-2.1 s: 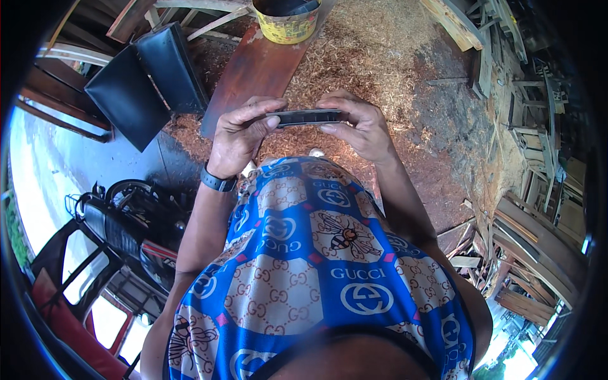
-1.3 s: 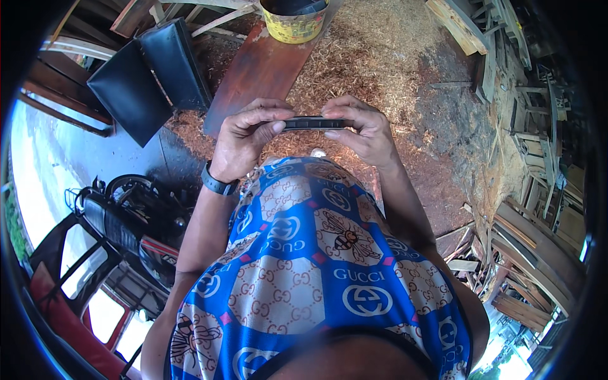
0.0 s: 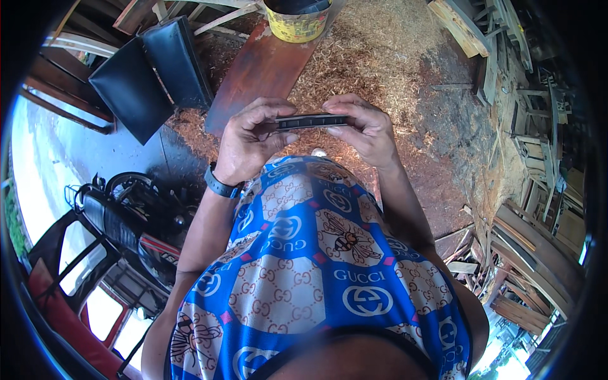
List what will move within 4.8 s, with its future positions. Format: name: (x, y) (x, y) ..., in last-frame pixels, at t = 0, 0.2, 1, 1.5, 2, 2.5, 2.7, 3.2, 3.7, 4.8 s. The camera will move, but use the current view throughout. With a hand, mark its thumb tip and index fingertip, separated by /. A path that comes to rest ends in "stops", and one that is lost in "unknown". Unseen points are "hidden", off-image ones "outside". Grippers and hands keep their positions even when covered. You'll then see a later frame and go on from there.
metal planer blade sharpening jig: (312, 121) (314, 114) (303, 105) (300, 105) (300, 102) (304, 108) (303, 106) (288, 106) (290, 98) (293, 90)
left hand: (294, 136)/(294, 114) (294, 136)/(294, 110) (285, 127)/(280, 114) (276, 123)/(271, 114) (277, 120)/(274, 111) (281, 124)/(278, 116) (277, 119)/(277, 106) (268, 100)/(280, 76) (268, 97)/(281, 76) (270, 95)/(283, 72)
right hand: (332, 130)/(327, 112) (326, 125)/(326, 93) (319, 120)/(341, 74) (327, 118)/(328, 96) (328, 116)/(336, 91) (330, 117)/(329, 81) (326, 117)/(339, 72) (296, 129)/(293, 92) (296, 115)/(293, 78) (301, 109)/(300, 73)

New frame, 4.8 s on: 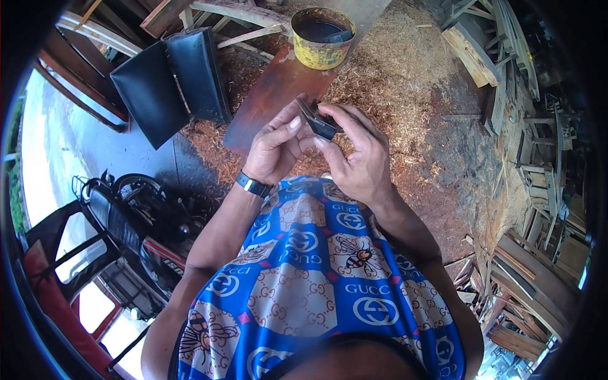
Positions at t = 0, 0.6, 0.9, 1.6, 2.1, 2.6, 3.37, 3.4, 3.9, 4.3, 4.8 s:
metal planer blade sharpening jig: (317, 120) (338, 91) (348, 89) (351, 88) (351, 85) (353, 87) (353, 90) (353, 90) (353, 89) (325, 95) (337, 105)
left hand: (295, 122)/(308, 99) (329, 94)/(333, 74) (340, 92)/(339, 72) (343, 89)/(345, 73) (342, 88)/(345, 72) (345, 89)/(346, 72) (344, 91)/(347, 76) (344, 91)/(348, 76) (343, 89)/(347, 77) (319, 102)/(327, 92) (328, 106)/(334, 97)
right hand: (324, 138)/(327, 106) (348, 110)/(340, 75) (356, 107)/(350, 73) (358, 104)/(353, 68) unknown

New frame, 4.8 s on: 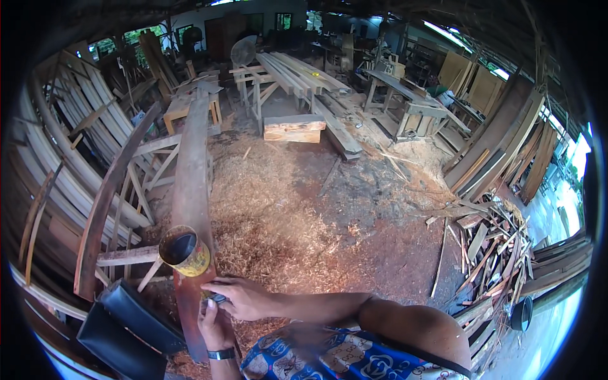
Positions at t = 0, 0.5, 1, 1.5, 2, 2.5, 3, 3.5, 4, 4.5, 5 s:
metal planer blade sharpening jig: (215, 296) (217, 299) (220, 295) (216, 305) (229, 313) (232, 311) (229, 283) (226, 277) (222, 276) (221, 283) (222, 282)
left hand: (210, 302)/(212, 292) (223, 302)/(211, 289) (199, 299)/(195, 293) (200, 301)/(201, 303) (212, 301)/(214, 300) (217, 299)/(217, 295) (235, 305)/(217, 286) (227, 289)/(212, 276) (228, 291)/(210, 284) (236, 295)/(216, 295) (236, 294)/(216, 296)
right hand: (222, 303)/(206, 285) (228, 305)/(213, 287) (227, 308)/(217, 289) (224, 317)/(217, 300) (222, 309)/(221, 296) (223, 309)/(217, 290) (234, 260)/(220, 276) (230, 251)/(211, 270) (226, 249)/(213, 267) (215, 261)/(215, 280) (215, 261)/(217, 280)

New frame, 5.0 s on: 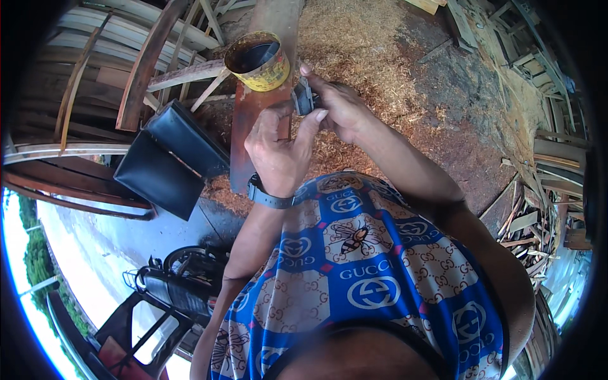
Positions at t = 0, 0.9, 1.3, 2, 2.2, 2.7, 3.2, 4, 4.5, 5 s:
metal planer blade sharpening jig: (304, 97) (367, 134) (394, 151) (382, 122) (355, 91) (259, 54) hidden hidden (271, 65) (280, 121)
dark rectangular whetstone: (269, 53) (261, 58) (268, 65) (241, 70) (229, 84) (237, 134) (258, 120) (270, 129) (270, 133) (280, 133)
left hand: (320, 116)/(291, 112) (249, 55)/(253, 55) (269, 59)/(268, 57) (238, 62)/(244, 64) (229, 70)/(237, 76) (237, 127)/(243, 126) (268, 129)/(257, 127) (261, 163)/(251, 157) (256, 128)/(278, 112) (264, 131)/(286, 115)
right hand: (303, 69)/(296, 94) (377, 112)/(359, 111) (406, 132)/(391, 129) (381, 102)/(371, 99) (344, 83)/(342, 73) (264, 53)/(256, 50) (274, 69)/(279, 62) (264, 55)/(259, 52) (248, 52)/(259, 36) (262, 115)/(267, 100)

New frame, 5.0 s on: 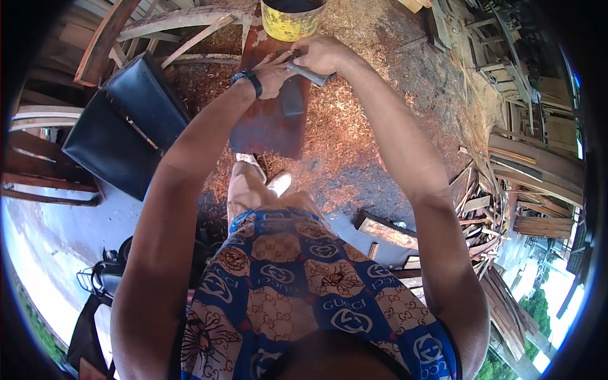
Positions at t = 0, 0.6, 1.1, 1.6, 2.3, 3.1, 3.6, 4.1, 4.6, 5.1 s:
metal planer blade sharpening jig: (310, 72) (314, 77) (291, 109) (283, 111) (295, 79) (295, 82) (295, 104) (291, 113) (294, 80) (289, 85)
left hand: (273, 84)/(300, 70) (294, 97)/(268, 87) (283, 120)/(278, 98) (272, 118)/(264, 100) (287, 83)/(282, 68) (286, 85)/(283, 71) (284, 102)/(287, 88) (279, 111)/(283, 98) (281, 79)/(285, 67) (273, 83)/(276, 71)
right hand: (294, 61)/(295, 48) (311, 69)/(319, 56) (301, 98)/(309, 90) (293, 123)/(305, 104) (297, 90)/(312, 77) (297, 93)/(311, 84) (294, 109)/(310, 101) (290, 117)/(307, 109) (297, 94)/(311, 82) (291, 96)/(302, 86)

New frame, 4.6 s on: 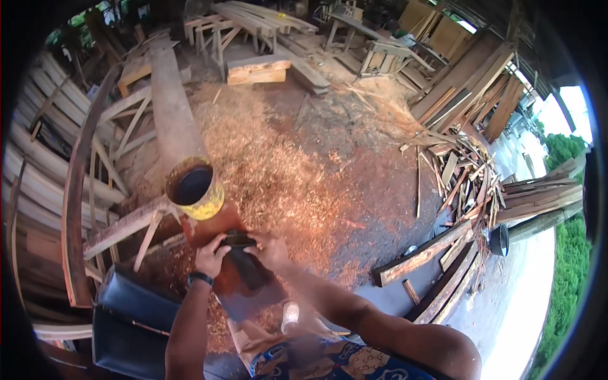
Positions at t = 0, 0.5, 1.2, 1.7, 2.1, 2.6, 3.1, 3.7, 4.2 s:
metal planer blade sharpening jig: (237, 241) (237, 246) (227, 253) (229, 261) (222, 250) (226, 260) (231, 270) (234, 264) (232, 254)
left hand: (228, 247)/(224, 234) (226, 253)/(220, 241) (227, 259)/(211, 247) (230, 264)/(211, 253) (222, 258)/(204, 249) (228, 265)/(207, 259) (235, 275)/(212, 269) (233, 268)/(212, 265) (229, 261)/(213, 256)
right hand: (248, 251)/(250, 234) (244, 254)/(246, 240) (235, 259)/(237, 245) (237, 267)/(238, 254) (229, 257)/(231, 245) (234, 266)/(234, 252) (240, 276)/(239, 262) (241, 269)/(239, 256) (241, 259)/(237, 244)

